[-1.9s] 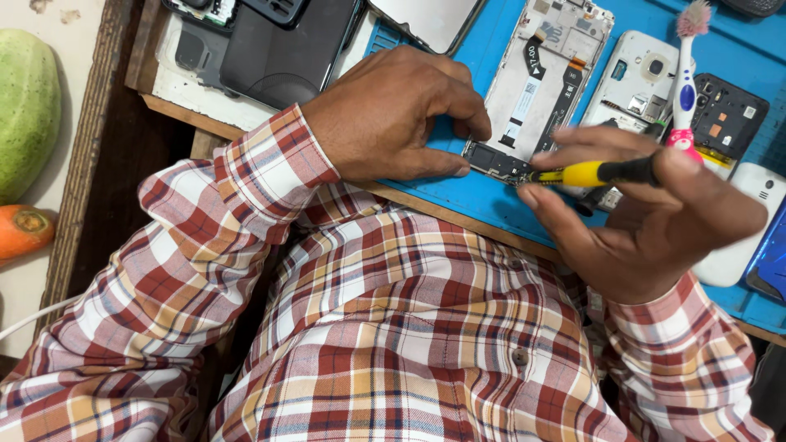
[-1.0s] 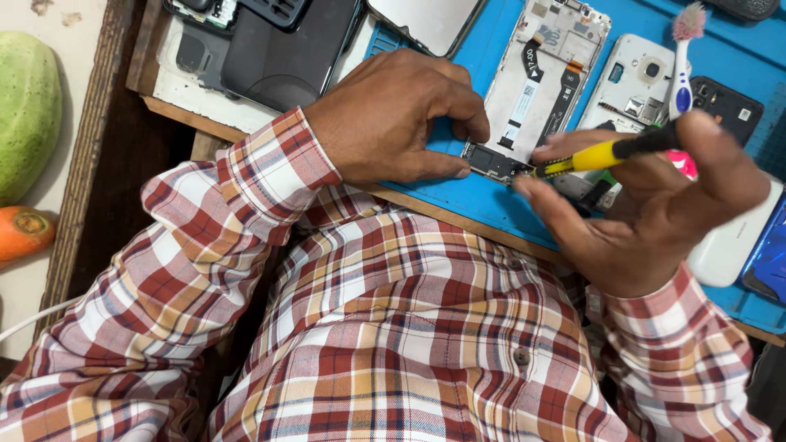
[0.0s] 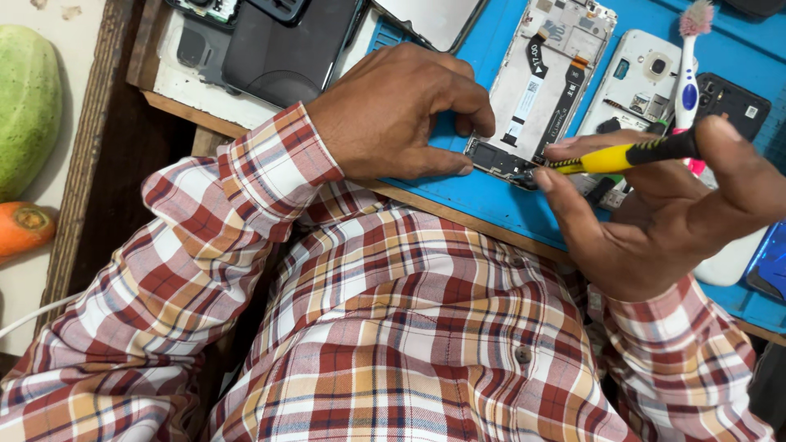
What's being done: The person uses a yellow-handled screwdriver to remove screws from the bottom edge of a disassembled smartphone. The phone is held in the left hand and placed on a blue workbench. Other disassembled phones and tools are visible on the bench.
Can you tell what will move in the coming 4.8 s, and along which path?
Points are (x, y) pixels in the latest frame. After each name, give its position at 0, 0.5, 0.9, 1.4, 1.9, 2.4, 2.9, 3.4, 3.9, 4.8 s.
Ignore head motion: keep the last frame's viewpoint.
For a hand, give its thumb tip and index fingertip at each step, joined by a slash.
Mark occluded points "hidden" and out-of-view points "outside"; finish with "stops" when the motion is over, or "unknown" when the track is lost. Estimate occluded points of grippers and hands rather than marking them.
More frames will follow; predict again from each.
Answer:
yellow and black screwdriver: (617, 158) (632, 146) (684, 126) (641, 145) (637, 148) (609, 165) (616, 165) (629, 119) (636, 126) (635, 132)
left hand: (463, 167)/(476, 129) (464, 166)/(474, 135) (464, 172)/(471, 138) (466, 173)/(474, 137) (468, 173)/(473, 137) (466, 174)/(473, 140) (466, 176)/(473, 141) (506, 206)/(511, 166) (509, 207)/(501, 177) (521, 202)/(528, 169)
right hand: (546, 170)/(701, 117) (575, 165)/(761, 105) (635, 153)/outside (591, 163)/(725, 127) (584, 165)/(722, 127) (566, 181)/(700, 138) (558, 163)/(714, 124) (605, 161)/(734, 81) (612, 152)/(749, 82) (598, 162)/(728, 111)

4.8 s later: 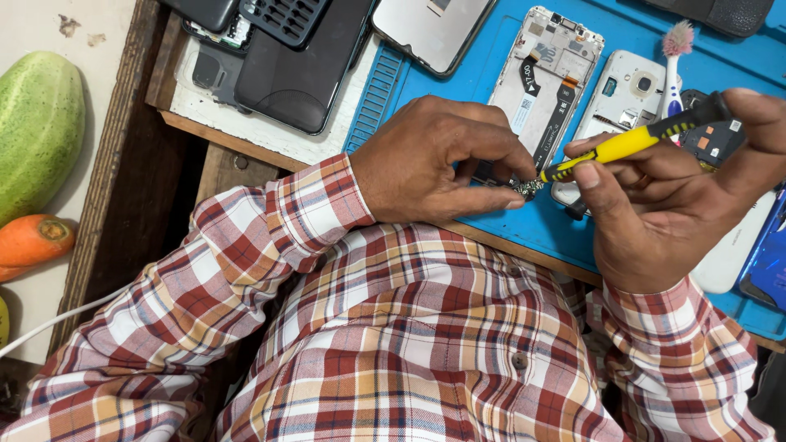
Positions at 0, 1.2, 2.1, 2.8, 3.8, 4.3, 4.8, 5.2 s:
yellow and black screwdriver: (629, 144) (633, 144) (646, 132) (640, 125) (660, 130) (701, 128) (706, 130) (709, 138)
left hand: (519, 211)/(525, 180) (518, 207)/(527, 181) (522, 217)/(513, 192) (532, 223)/(518, 202) (527, 187)/(518, 180) (521, 148)/(502, 140) (526, 153)/(522, 136) (525, 151)/(525, 131)
right hand: (595, 173)/(715, 123) (597, 166)/(730, 117) (615, 157)/(732, 104) (618, 148)/(707, 94) (626, 156)/(756, 104) (671, 148)/(767, 106) (678, 147)/outside (673, 148)/(665, 150)

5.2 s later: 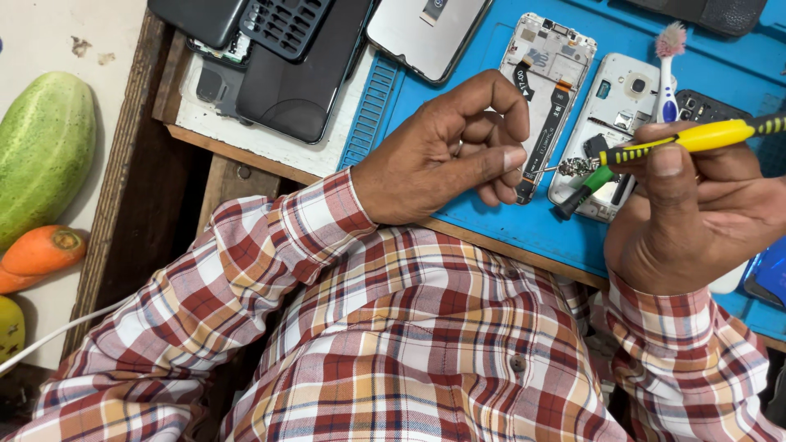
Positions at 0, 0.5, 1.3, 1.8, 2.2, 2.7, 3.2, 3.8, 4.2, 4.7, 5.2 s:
yellow and black screwdriver: (700, 138) (700, 133) (695, 141) (703, 148) (696, 152) (694, 160) (674, 145) (641, 169) (631, 172) (625, 171) (610, 165)
left hand: (516, 156)/(516, 137) (511, 177)/(512, 142) (513, 151)/(504, 131) (522, 159)/(516, 136) (521, 162)/(514, 138) (522, 160)/(512, 144) (502, 128)/(498, 113) (506, 142)/(504, 124) (506, 143)/(504, 125) (504, 143)/(502, 129) (503, 144)/(499, 132)
right hand: (664, 148)/(658, 150) (668, 142)/(683, 130) (663, 159)/outside (662, 167)/outside (653, 172)/(756, 132) (653, 171)/(688, 155) (644, 168)/(674, 153) (612, 182)/(752, 136) (602, 182)/(733, 137) (585, 185)/(701, 127) (562, 190)/(668, 131)

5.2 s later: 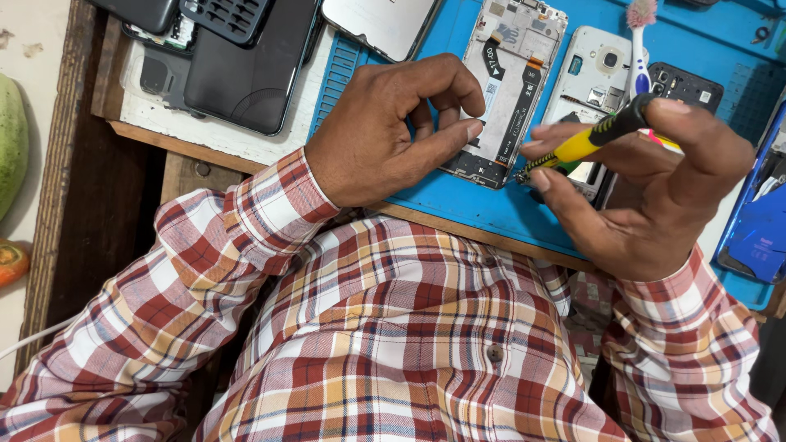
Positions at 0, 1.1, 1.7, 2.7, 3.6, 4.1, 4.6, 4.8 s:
yellow and black screwdriver: (582, 145) (587, 151) (588, 140) (585, 147) (589, 137) (598, 155) stops
left hand: (473, 126)/(468, 114) (442, 181)/(442, 138) (442, 179)/(447, 139) (440, 178)/(446, 139) (448, 178)/(449, 138) (448, 188)/(440, 151) stops
right hand: (536, 173)/(639, 105) (539, 181)/(648, 112) (540, 171)/(649, 105) (527, 167)/(639, 118) (543, 174)/(662, 88) (536, 177)/(644, 117) (538, 179)/(649, 111) (539, 176)/(652, 113)

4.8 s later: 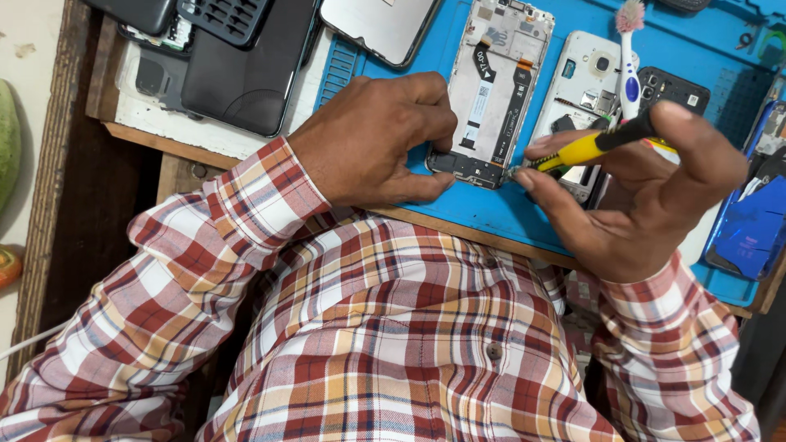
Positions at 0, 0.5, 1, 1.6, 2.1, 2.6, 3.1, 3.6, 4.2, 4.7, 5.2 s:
yellow and black screwdriver: (586, 150) (577, 154) (584, 151) (581, 147) (580, 150) (578, 153) (581, 159) (583, 148) (588, 143) (698, 126) (625, 141)
right hand: (532, 175)/(642, 112) (523, 184)/(624, 124) (529, 173)/(663, 111) (534, 178)/(647, 114) (523, 178)/(628, 116) (529, 178)/(631, 114) (528, 173)/(654, 129) (532, 173)/(651, 114) (537, 170)/(664, 110) (606, 144)/(685, 117) (569, 161)/(729, 109)

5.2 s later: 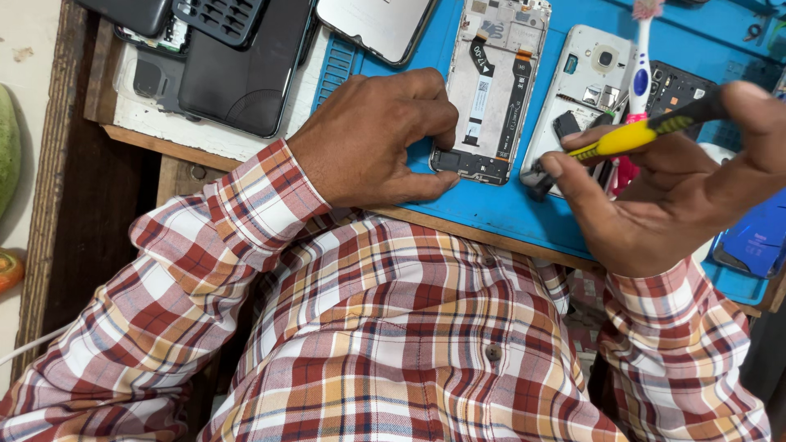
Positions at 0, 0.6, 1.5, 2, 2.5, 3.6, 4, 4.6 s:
yellow and black screwdriver: (630, 136) (606, 141) (593, 146) (640, 118) (595, 119) (570, 120) (565, 126) (562, 127)
right hand: (572, 157)/(738, 103) (548, 159)/(689, 110) (541, 173)/(646, 108) (567, 139)/(730, 103) (542, 148)/(673, 91) (529, 155)/(646, 91) (513, 157)/(620, 95) (516, 152)/(630, 98)

